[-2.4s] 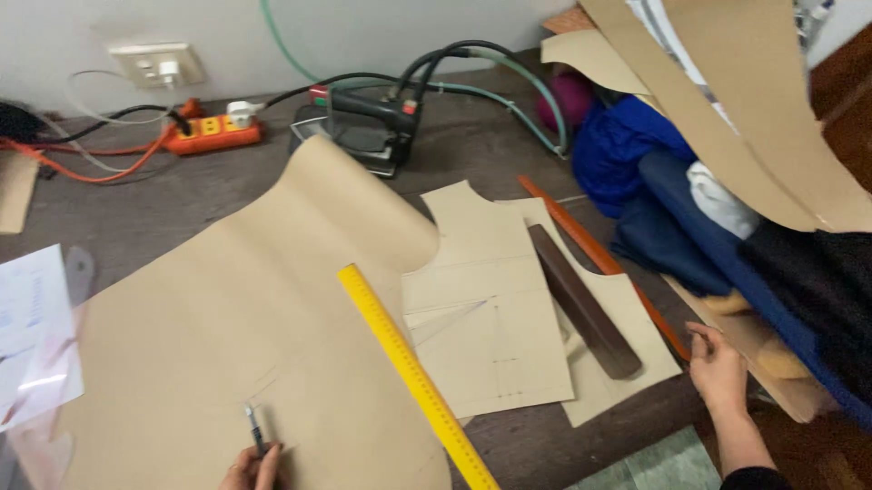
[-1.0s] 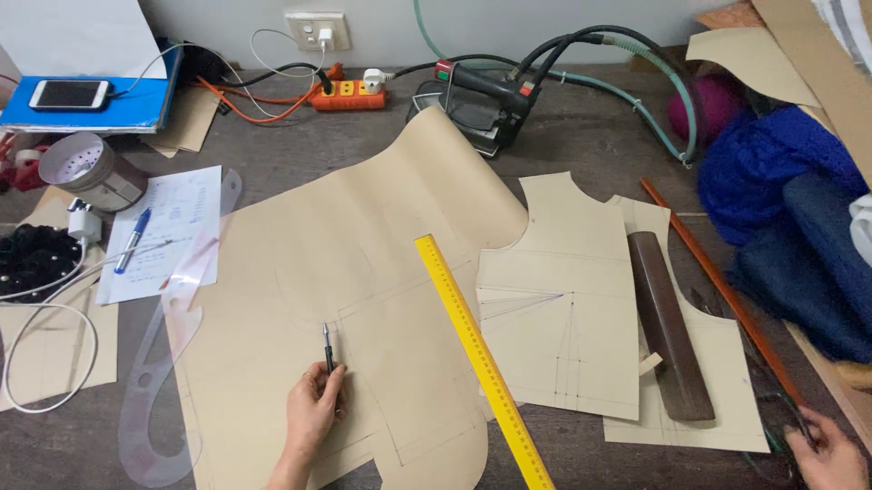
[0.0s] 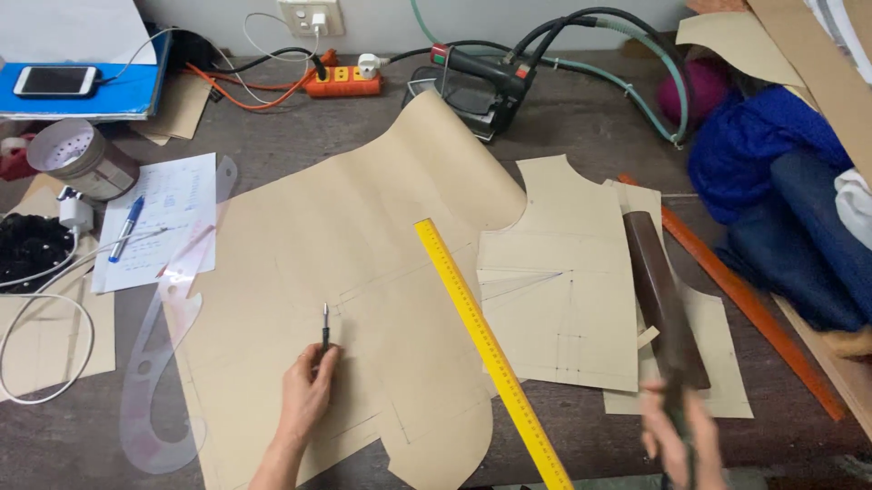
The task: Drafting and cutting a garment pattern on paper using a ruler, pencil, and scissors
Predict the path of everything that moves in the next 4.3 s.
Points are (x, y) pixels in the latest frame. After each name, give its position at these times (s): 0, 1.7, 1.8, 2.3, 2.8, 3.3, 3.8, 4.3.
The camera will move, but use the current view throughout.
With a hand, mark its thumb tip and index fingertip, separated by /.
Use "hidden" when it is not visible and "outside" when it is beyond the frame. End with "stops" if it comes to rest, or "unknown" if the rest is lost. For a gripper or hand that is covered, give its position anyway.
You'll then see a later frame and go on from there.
green-handled tailor scissors: (674, 395) hidden outside outside outside outside outside outside
black pen: (324, 333) (137, 352) stops
left hand: (332, 350)/(333, 362) (290, 369)/(290, 331) (290, 369)/(291, 332) (283, 373)/(288, 336) (284, 372)/(290, 335) (284, 372)/(290, 336) (282, 373)/(295, 343) (282, 376)/(294, 345)

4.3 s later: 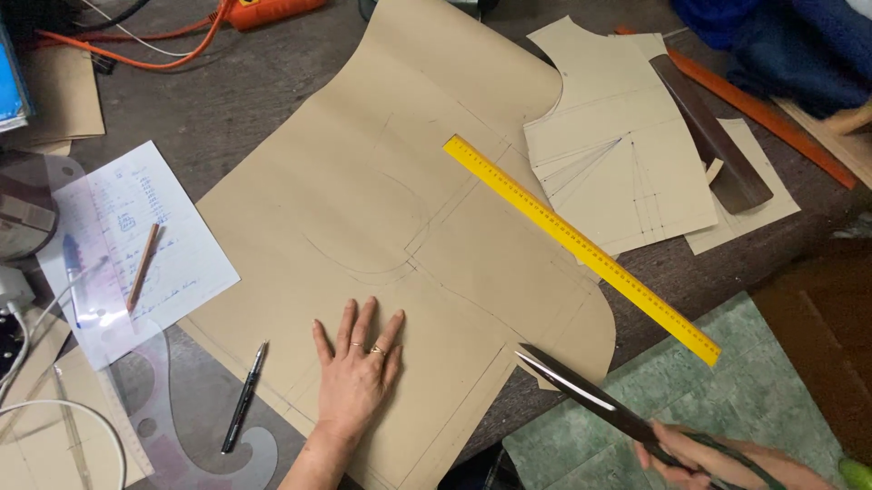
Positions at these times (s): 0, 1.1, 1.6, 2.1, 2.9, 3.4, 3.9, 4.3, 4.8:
green-handled tailor scissors: (627, 422) (633, 447) (573, 395) (558, 381) (528, 358) (503, 348) (482, 331) (487, 302) (543, 286)
left hand: (400, 353)/(401, 315) (484, 414)/(488, 353) (466, 404)/(461, 336) (437, 369)/(403, 290) (415, 336)/(387, 289) (412, 337)/(383, 292) (408, 336)/(381, 293) (384, 320)/(341, 285) (396, 322)/(359, 283)
right hand: (654, 422)/(638, 465) (677, 440)/(652, 461) (598, 392)/(579, 417) (562, 390)/(544, 369) (522, 365)/(540, 387) (494, 344)/(510, 371) (471, 329)/(458, 340) (494, 296)/(505, 333) (595, 279)/(588, 278)

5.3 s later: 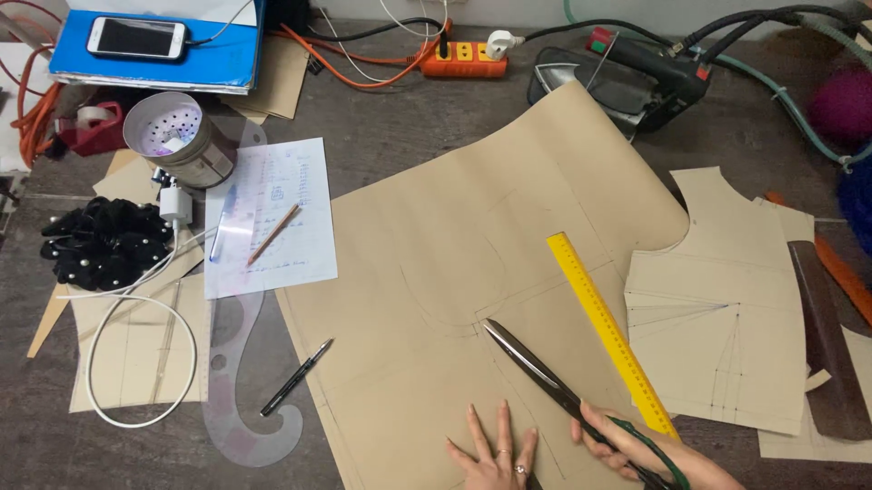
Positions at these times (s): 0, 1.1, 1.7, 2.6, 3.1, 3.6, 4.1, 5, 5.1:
green-handled tailor scissors: (572, 406) (552, 409) (515, 380) (470, 337) (446, 307) (421, 283) (412, 266) (607, 334) (607, 334)
left hand: (517, 479)/(536, 434) outside/(494, 484) (429, 401)/(418, 362) (393, 336)/(373, 302) (392, 333)/(370, 300) (391, 334)/(368, 301) (389, 332)/(365, 299) (404, 330)/(374, 295) (404, 330)/(375, 296)
right hand: (595, 407)/(584, 431) (556, 391)/(544, 431) (516, 368)/(515, 406) (461, 326)/(467, 352) (431, 292)/(436, 297) (401, 264)/(407, 290) (386, 248)/(394, 262) (607, 370)/(623, 334) (608, 371)/(627, 335)

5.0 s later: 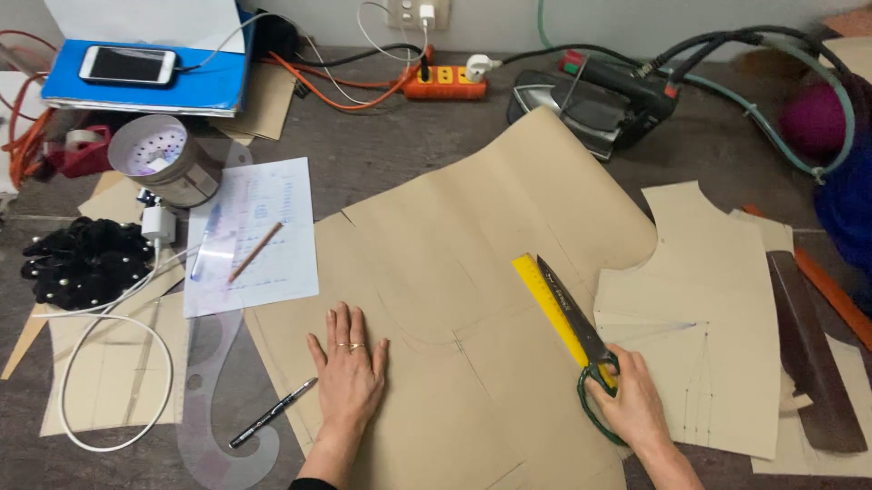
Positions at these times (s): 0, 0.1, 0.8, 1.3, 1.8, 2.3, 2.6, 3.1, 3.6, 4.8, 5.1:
left hand: (385, 343)/(356, 309) (385, 343)/(356, 309) (379, 336)/(353, 303) (381, 336)/(353, 302) (383, 336)/(354, 302) (426, 362)/(408, 320) (427, 360)/(408, 320) (427, 361)/(408, 319) (426, 359)/(404, 317) (416, 357)/(398, 315) (417, 354)/(397, 312)
right hand: (590, 382)/(604, 345) (591, 383)/(609, 346) (484, 402)/(492, 392) (475, 406)/(489, 392) (476, 385)/(492, 400) (474, 385)/(491, 400) (474, 386)/(491, 399) (475, 385)/(492, 400) (475, 385)/(491, 399) (464, 387)/(480, 396) (464, 386)/(478, 397)

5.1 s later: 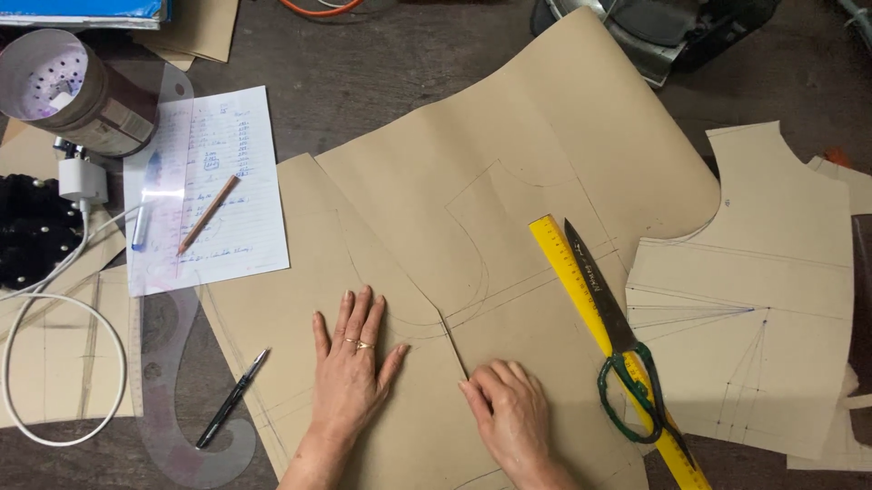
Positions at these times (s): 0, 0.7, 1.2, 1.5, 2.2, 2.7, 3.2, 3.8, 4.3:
green-handled tailor scissors: (620, 336) (620, 336) (620, 336) (620, 336) (620, 336) (620, 336) (621, 332) (632, 333) (642, 428)
tan pattern paper with drafted armhole: (357, 365) (355, 362) (358, 357) (361, 354) (361, 356) (363, 355) (385, 333) (390, 340) (391, 342)
left hand: (405, 347)/(380, 298) (306, 259)/(270, 222) (429, 339)/(418, 290) (432, 336)/(421, 288) (432, 335)/(422, 287) (431, 335)/(421, 287) (433, 343)/(417, 292) (436, 334)/(416, 288) (434, 334)/(417, 290)
right hand: (460, 384)/(477, 396) (462, 381)/(476, 395) (465, 379)/(477, 392) (466, 379)/(478, 392) (467, 379)/(480, 392) (467, 381)/(479, 390) (614, 348)/(628, 318) (633, 394)/(652, 339) (656, 462)/(656, 452)

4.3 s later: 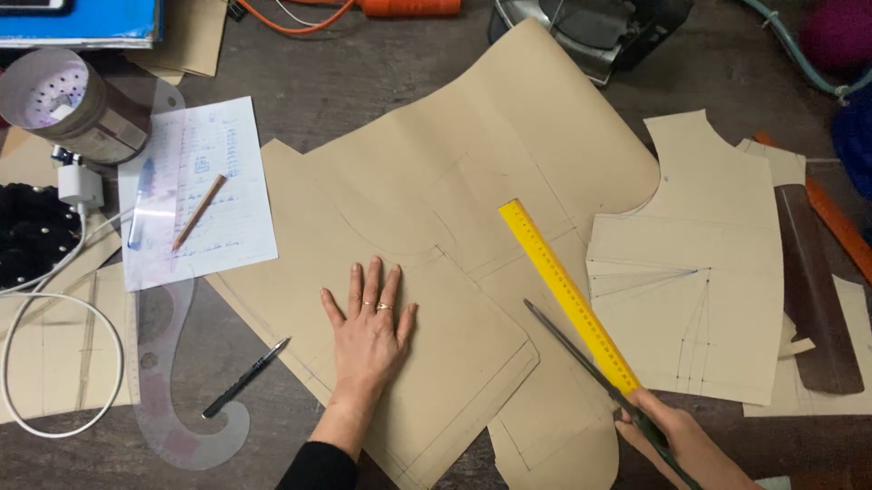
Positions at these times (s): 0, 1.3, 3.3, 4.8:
green-handled tailor scissors: (613, 393) (648, 465) (600, 423) (598, 427)
left hand: (413, 307)/(395, 267) (430, 323)/(421, 284) stops
right hand: (625, 418)/(624, 409) (686, 475)/outside (610, 445)/(590, 439) (598, 444)/(599, 415)

